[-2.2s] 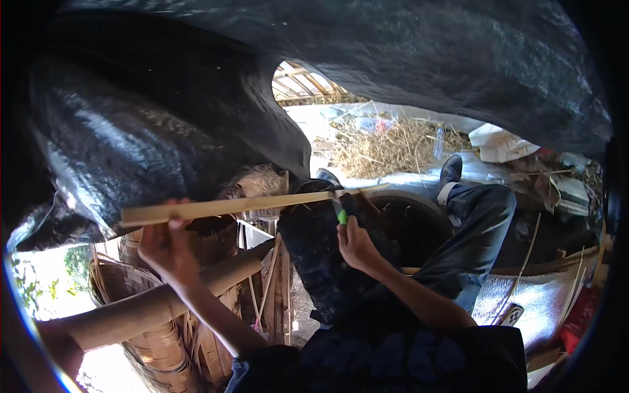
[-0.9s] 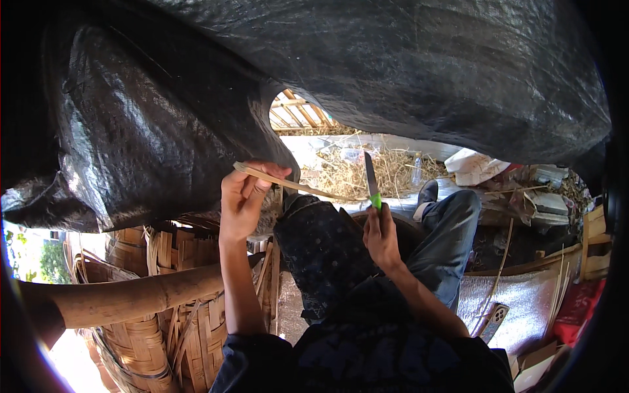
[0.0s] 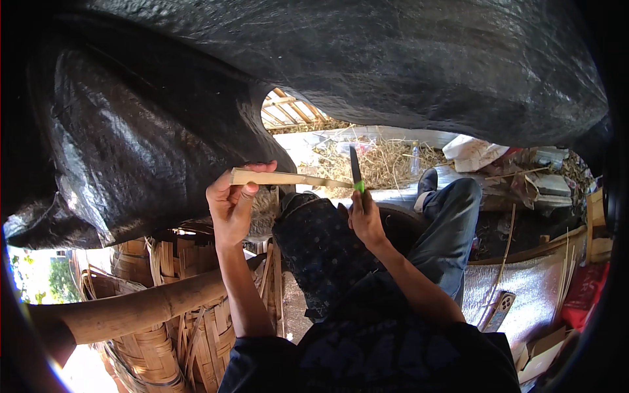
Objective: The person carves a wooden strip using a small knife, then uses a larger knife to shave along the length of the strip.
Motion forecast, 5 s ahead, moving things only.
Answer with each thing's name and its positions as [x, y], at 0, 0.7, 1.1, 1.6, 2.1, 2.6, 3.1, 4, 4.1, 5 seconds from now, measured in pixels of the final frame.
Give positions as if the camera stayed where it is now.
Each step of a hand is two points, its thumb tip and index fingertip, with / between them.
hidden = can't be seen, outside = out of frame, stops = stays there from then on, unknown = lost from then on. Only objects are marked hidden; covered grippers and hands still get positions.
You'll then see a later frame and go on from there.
long bamboo strip: [298, 179] [283, 175] [253, 182] [264, 186] [262, 184] [265, 184] [265, 184] [271, 185] [268, 185] [271, 177]
small green-handled knife: [359, 183] [324, 195] [404, 163] [344, 211] [333, 212] [308, 227] [331, 231] [342, 220] [355, 210] hidden
large long-bladed knife with metal collar: hidden hidden hidden [462, 292] [462, 292] [462, 292] [462, 292] [462, 292] [462, 292] [455, 314]
left hand: [257, 183]/[260, 169] [242, 166]/[247, 157] [178, 158]/[185, 139] [200, 174]/[209, 157] [197, 165]/[197, 152] [199, 167]/[200, 156] [202, 166]/[203, 156] [197, 163]/[199, 150] [193, 166]/[196, 154] [184, 164]/[195, 146]
right hand: [349, 196]/[348, 201] [324, 207]/[323, 213] [397, 177]/[390, 188] [340, 222]/[338, 230] [322, 228]/[321, 232] [319, 237]/[313, 251] [331, 234]/[323, 249] [338, 222]/[337, 232] [352, 225]/[351, 228] [451, 341]/[459, 338]

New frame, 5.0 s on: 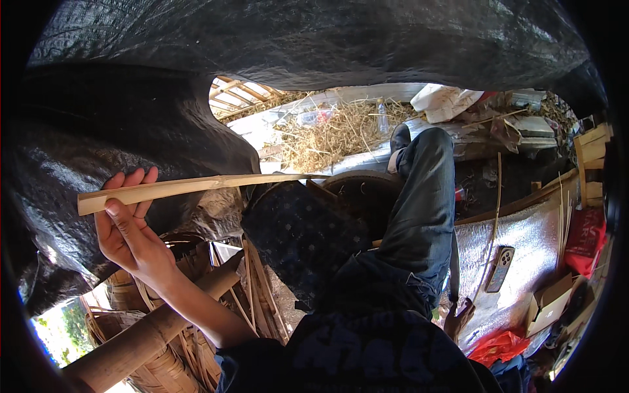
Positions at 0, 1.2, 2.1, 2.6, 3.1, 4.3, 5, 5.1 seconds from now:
long bamboo strip: [204, 184] [184, 225] [161, 259] [195, 245] [199, 249] [191, 235] [193, 239] [196, 239]
large long-bladed knife with metal collar: [454, 275] [515, 167] [401, 193] [327, 217] [310, 222] [293, 231] [291, 226] [290, 224]
left hand: [107, 202]/[118, 175] [40, 293]/[31, 269] [71, 259]/[126, 270] [109, 226]/[147, 265] [110, 267]/[150, 287] [112, 223]/[137, 263] [121, 225]/[143, 266] [124, 226]/[146, 265]
right hand: [455, 304]/[463, 299] [488, 250]/[494, 248] [415, 280]/[421, 265] [363, 293]/[369, 282] [353, 296]/[358, 278] [340, 300]/[340, 292] [338, 296]/[344, 288] [339, 292]/[341, 284]

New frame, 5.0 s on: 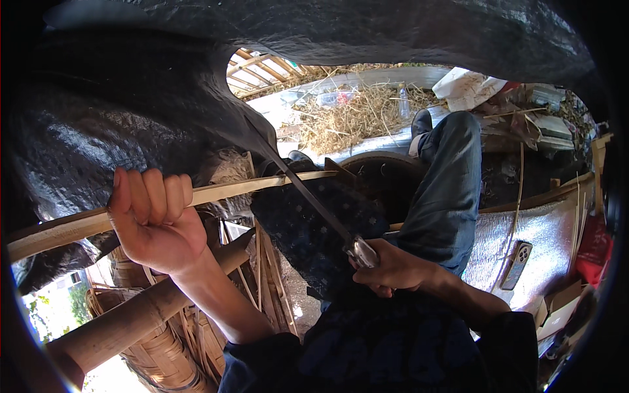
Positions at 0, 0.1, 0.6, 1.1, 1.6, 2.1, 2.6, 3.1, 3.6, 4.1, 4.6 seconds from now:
long bamboo strip: [199, 196] [201, 196] [223, 196] [210, 191] [205, 188] [203, 188] [192, 185] [187, 194] [202, 197] [209, 179] [212, 181]
large long-bladed knife with metal collar: [310, 196] [308, 193] [296, 186] [299, 178] [299, 172] [301, 170] [328, 163] [306, 180] [296, 195] [303, 192] [295, 189]
left hand: [117, 173]/[138, 224] [121, 173]/[141, 223] [129, 181]/[158, 231] [123, 163]/[146, 216] [124, 152]/[145, 206] [122, 157]/[144, 209] [115, 154]/[140, 197] [117, 157]/[145, 195] [129, 163]/[159, 202] [131, 143]/[162, 188] [133, 149]/[162, 188]
right hand: [355, 278]/[362, 269] [357, 274]/[359, 265] [353, 275]/[350, 263] [356, 270]/[355, 259] [351, 267]/[348, 246] [356, 259]/[354, 246] [374, 243]/[374, 231] [355, 273]/[353, 259] [343, 278]/[342, 269] [344, 274]/[347, 262] [350, 276]/[350, 265]

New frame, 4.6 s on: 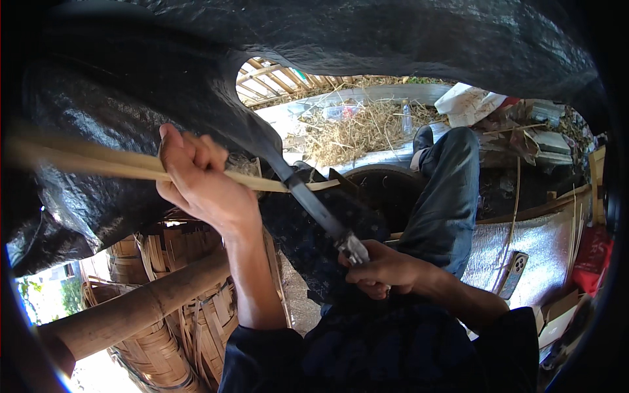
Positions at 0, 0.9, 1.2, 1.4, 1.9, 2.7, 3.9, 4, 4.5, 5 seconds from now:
long bamboo strip: [232, 178] [198, 164] [187, 159] [188, 166] [197, 164] [188, 191] [201, 166] [201, 167] [195, 168] [199, 165]
large long-bladed knife with metal collar: [303, 194] [307, 186] [307, 131] [310, 193] [309, 181] [363, 135] [307, 176] [312, 191] [314, 187] [316, 181]
right hand: [352, 276]/[351, 266] [345, 268]/[349, 258] [355, 257]/[362, 248] [345, 266]/[347, 256] [347, 255]/[346, 239] [393, 253]/[398, 243] [351, 277]/[346, 256] [355, 272]/[351, 259] [357, 271]/[356, 262] [353, 269]/[355, 264]

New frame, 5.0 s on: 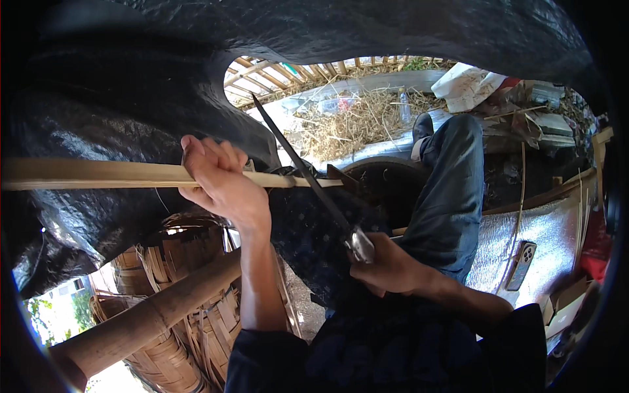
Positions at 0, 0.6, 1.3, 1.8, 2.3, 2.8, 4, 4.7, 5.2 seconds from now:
long bamboo strip: [179, 176] [184, 165] [182, 167] [178, 173] [188, 176] [173, 198] [192, 177] stops
large long-bladed knife with metal collar: [311, 180] [294, 156] [304, 186] [299, 185] [299, 177] [335, 138] [304, 192] [300, 145] [311, 166]
left hand: [189, 138]/[212, 174] [198, 133]/[218, 170] [193, 131]/[215, 171] [190, 136]/[215, 174] [212, 144]/[228, 170] [177, 153]/[203, 187] [210, 139]/[226, 176] [211, 138]/[230, 173] [214, 144]/[234, 174]
right hand: [354, 272]/[357, 267] [352, 280]/[359, 273] [353, 278]/[356, 274] [350, 276]/[354, 275] [346, 273]/[350, 265] [377, 269]/[384, 258] [359, 279]/[357, 270] [360, 270]/[358, 261] [354, 273]/[357, 264]

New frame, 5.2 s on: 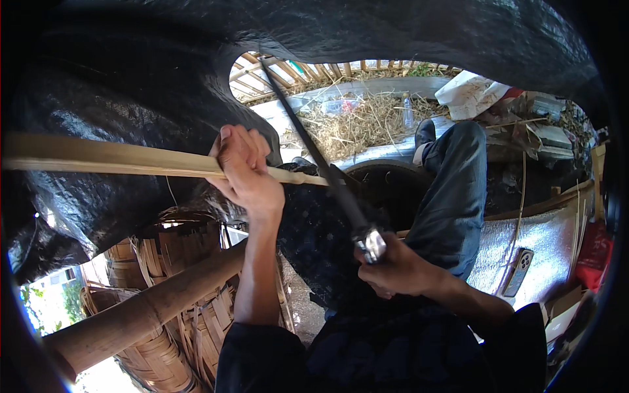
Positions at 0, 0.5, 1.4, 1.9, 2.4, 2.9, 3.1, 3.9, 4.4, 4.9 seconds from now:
long bamboo strip: [201, 166] [202, 165] [202, 184] [206, 186] [214, 176] [219, 176] [220, 175] [233, 171] stops
large long-bladed knife with metal collar: [319, 162] [312, 124] [339, 149] [337, 165] [328, 168] [303, 186] [308, 185] [324, 115] [335, 125] [340, 143]
left hand: [226, 132]/[244, 164] [229, 127]/[241, 164] [222, 148]/[239, 179] [119, 131]/[156, 173] [142, 112]/[166, 161] [154, 115]/[166, 166] [160, 113]/[173, 159] [182, 100]/[195, 104] [191, 83]/[198, 145] [194, 84]/[203, 140]
right hand: [360, 271]/[362, 262] [366, 267]/[372, 256] [386, 265]/[394, 257] [385, 276]/[390, 267] [382, 277]/[386, 269] [365, 271]/[367, 265] [368, 270]/[366, 261] [389, 250]/[397, 243] [389, 244]/[398, 233] [379, 255]/[382, 243]

